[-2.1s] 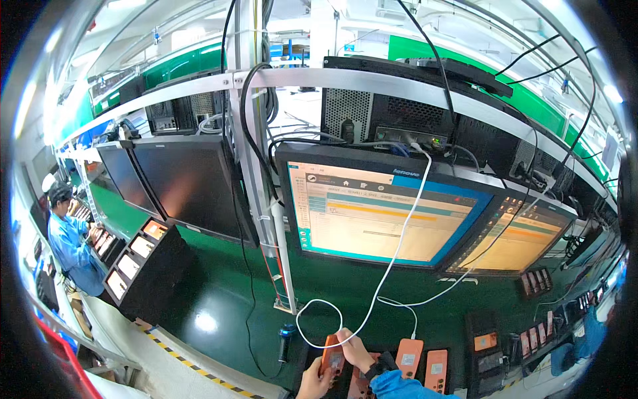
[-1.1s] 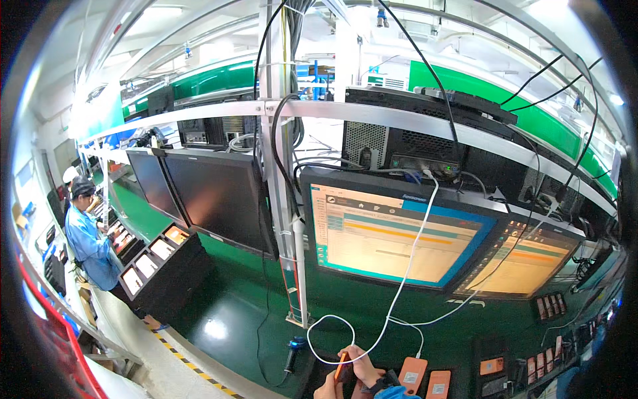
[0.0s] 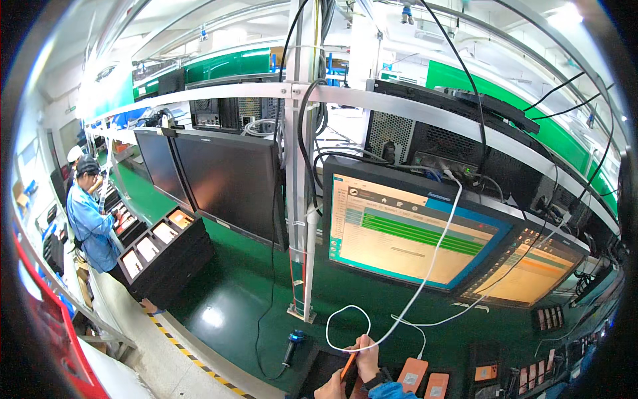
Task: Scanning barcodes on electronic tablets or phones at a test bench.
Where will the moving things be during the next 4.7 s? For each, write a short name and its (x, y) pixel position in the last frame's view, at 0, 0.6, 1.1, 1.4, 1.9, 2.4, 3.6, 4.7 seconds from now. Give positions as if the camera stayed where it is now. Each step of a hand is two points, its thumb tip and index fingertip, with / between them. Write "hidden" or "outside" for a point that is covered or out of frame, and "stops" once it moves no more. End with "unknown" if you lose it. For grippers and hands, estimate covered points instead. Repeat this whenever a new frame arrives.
orange smartphone: (349, 366) (327, 380) stops
blue and black barcode scanner: (294, 344) (294, 344) (288, 343) (289, 346) (285, 377) (328, 390) (351, 397) (281, 348)
white USB cable: (424, 282) (428, 288) (417, 291) (417, 284) (397, 290) (397, 289) (407, 292) (420, 287)
left hand: (344, 382)/(341, 370) (320, 392)/(315, 372) (292, 353)/(281, 343) (293, 354)/(289, 357) (292, 395)/(295, 397) outside outside (277, 360)/(273, 352)
right hand: (365, 335)/(356, 345) (404, 365)/(388, 364) (380, 378)/(379, 374) (384, 378)/(384, 375) (381, 375)/(377, 370) (381, 373)/(383, 381) (398, 374)/(387, 370) (402, 374)/(389, 377)

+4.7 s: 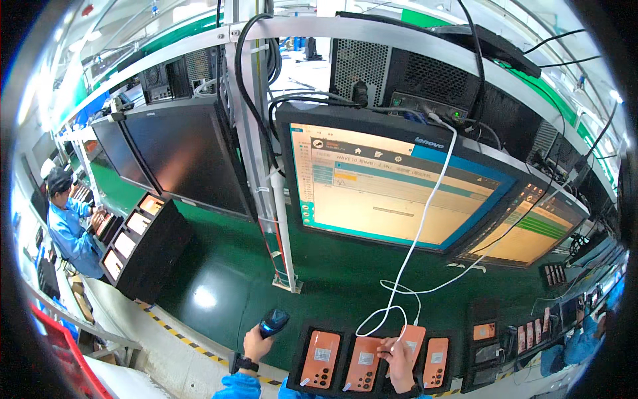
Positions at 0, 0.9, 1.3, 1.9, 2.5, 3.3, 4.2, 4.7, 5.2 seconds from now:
orange smartphone: (364, 363) (364, 362) (363, 365) (367, 375) (370, 290) stops
orange smartphone: (412, 342) (412, 342) (412, 342) (412, 342) (394, 351) (394, 304) stops
black foam phone tray: (383, 363) (383, 363) (383, 363) (383, 363) (383, 363) (378, 360) (378, 304) stops
blue and black barcode scanner: (272, 324) (285, 313) stops
white USB cable: (411, 249) (382, 258) (372, 258) (398, 273) (389, 218) stops
white USB cable: (462, 274) (462, 274) (462, 274) (462, 274) (449, 275) (491, 287) (479, 294) (499, 303) (449, 287)
left hand: (271, 338)/(265, 329) (369, 366)/(367, 347) (364, 351)/(369, 340) (360, 372)/(369, 359) (350, 354)/(352, 347) (286, 362)/(276, 358) (317, 312)/(315, 310) (371, 331)/(370, 324) (415, 370)/(414, 356)
right hand: (400, 341)/(387, 345) (390, 346)/(388, 342) (384, 337)/(383, 335) (382, 362)/(384, 356) (407, 314)/(407, 321) (439, 370)/(448, 368) (428, 326)/(428, 323) (433, 350)/(429, 351) (448, 372)/(443, 372)

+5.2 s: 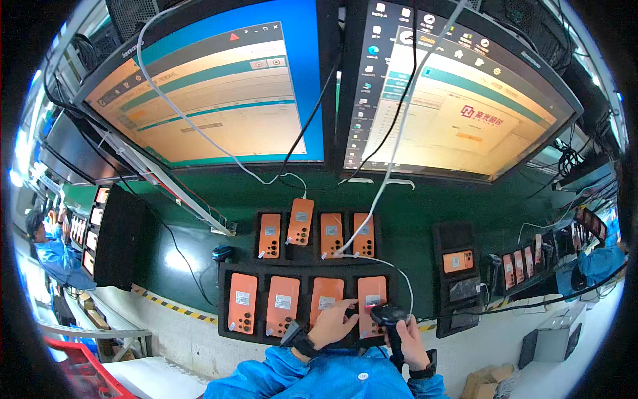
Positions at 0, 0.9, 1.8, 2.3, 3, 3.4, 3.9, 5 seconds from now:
white USB cable: (372, 211) (433, 193) (403, 211) (356, 209) (356, 209) hidden hidden hidden
black barcode scanner: (389, 321) hidden hidden hidden (389, 285) stops
orange smartphone: (372, 302) (386, 302) (377, 320) (373, 293) (373, 287) stops
left hand: (357, 316)/(356, 298) (388, 299)/(369, 282) (374, 316)/(376, 304) (364, 289)/(363, 270) unknown
right hand: (399, 321)/(395, 320) (408, 267)/(401, 276) (392, 308)/(389, 303) (394, 366)/(395, 362) outside outside (477, 373)/(474, 372) (512, 331)/(510, 331)

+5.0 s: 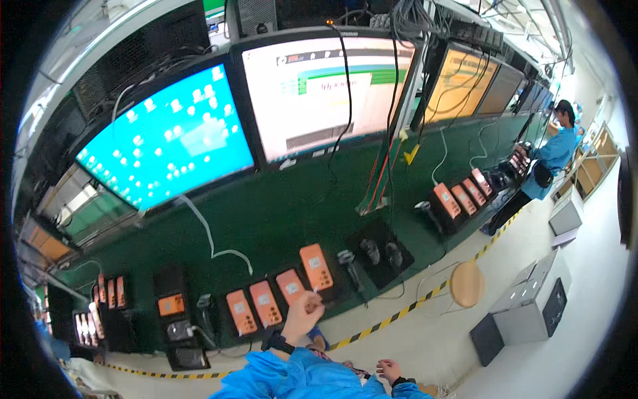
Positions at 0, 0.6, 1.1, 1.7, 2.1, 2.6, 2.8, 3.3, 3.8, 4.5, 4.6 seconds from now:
orange smartphone: (316, 266) (318, 270) (319, 274) (317, 286) (314, 278) stops
orange smartphone: (291, 286) (291, 286) (291, 286) (291, 286) (291, 286) (291, 286) (291, 286) (291, 286) (291, 286) (300, 301) (300, 301)
black and grey barcode scanner: (350, 267) hidden hidden (346, 272) (346, 269) (321, 299) (316, 297) (332, 284) (345, 269) stops
black USB cable: (348, 110) (348, 110) (341, 89) hidden hidden hidden hidden hidden (404, 118) (341, 208) (342, 208)
left hand: (321, 309)/(318, 300) (312, 278)/(307, 279) (319, 294)/(315, 286) (327, 300)/(320, 295) (312, 310)/(301, 302) (294, 311)/(288, 304) (295, 311)/(289, 305) (300, 299)/(287, 292) (299, 296)/(293, 291) (304, 302)/(302, 295) (305, 301)/(302, 295)
right hand: (378, 364)/(377, 363) (364, 296)/(363, 294) (333, 260)/(328, 259) (352, 270)/(357, 270) (347, 271)/(349, 273) (325, 299)/(328, 292) (320, 296)/(321, 295) (337, 284)/(340, 282) (346, 270)/(355, 273) (305, 291)/(303, 288) (305, 292)/(304, 288)

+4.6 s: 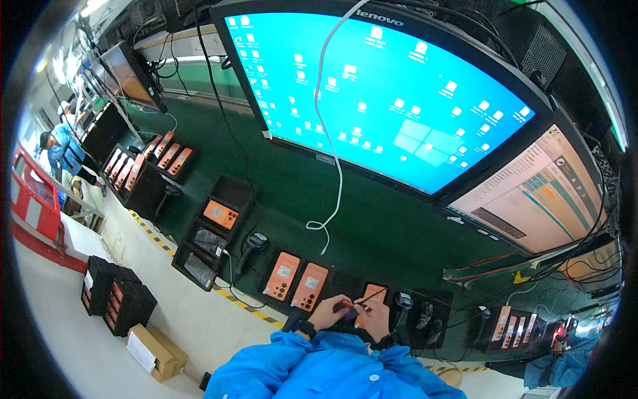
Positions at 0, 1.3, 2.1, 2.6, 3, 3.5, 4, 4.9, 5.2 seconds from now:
orange smartphone: (345, 308) (345, 289) hidden hidden hidden hidden hidden hidden hidden
black USB cable: (449, 271) (545, 218) hidden hidden hidden hidden hidden hidden hidden
left hand: (347, 310)/(350, 304) (322, 317)/(323, 313) (240, 368)/(241, 368) (224, 354)/(225, 351) (185, 332)/(187, 330) (133, 269)/(137, 269) (107, 183)/(108, 184) (123, 162)/(121, 159) (126, 164)/(125, 161)
right hand: (357, 306)/(358, 302) (369, 352)/(366, 352) (342, 327)/(341, 327) (256, 326)/(259, 321) (166, 303)/(169, 302) (105, 227)/(107, 227) (123, 184)/(126, 183) (128, 181)/(131, 178) (131, 180)/(134, 179)

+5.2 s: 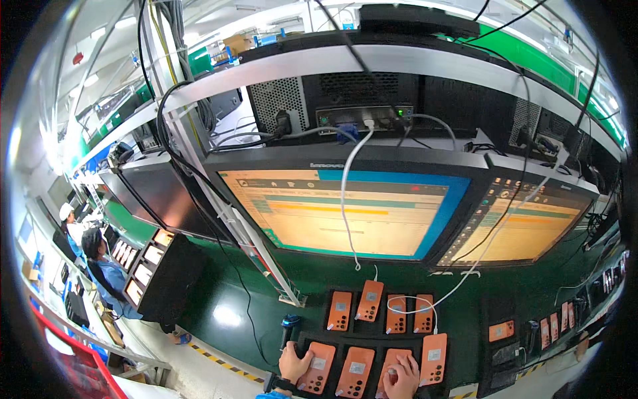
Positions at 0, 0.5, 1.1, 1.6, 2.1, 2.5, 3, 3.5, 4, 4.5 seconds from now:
orange smartphone: (370, 300) (370, 300) (368, 300) (369, 299) (361, 299) (374, 301) (367, 295) (367, 273) stops
black foam phone tray: (383, 313) (383, 313) (383, 313) (383, 313) (383, 313) (383, 313) (383, 313) (384, 307) (361, 280) (378, 272)
white USB cable: (344, 211) (344, 211) (344, 211) (344, 211) (387, 211) (356, 227) (312, 219) (272, 255) (317, 212) (301, 244)
left hand: (310, 350)/(292, 343) (319, 309)/(315, 297) (370, 295)/(360, 287) (379, 290)/(366, 288) (377, 288)/(370, 287) (373, 286)/(370, 294) (373, 290)/(369, 292) (390, 326)/(383, 319) (387, 290)/(384, 288) (344, 372)/(344, 371)
right hand: (391, 372)/(393, 369) (407, 380)/(409, 378) (405, 388)/(406, 387) unknown

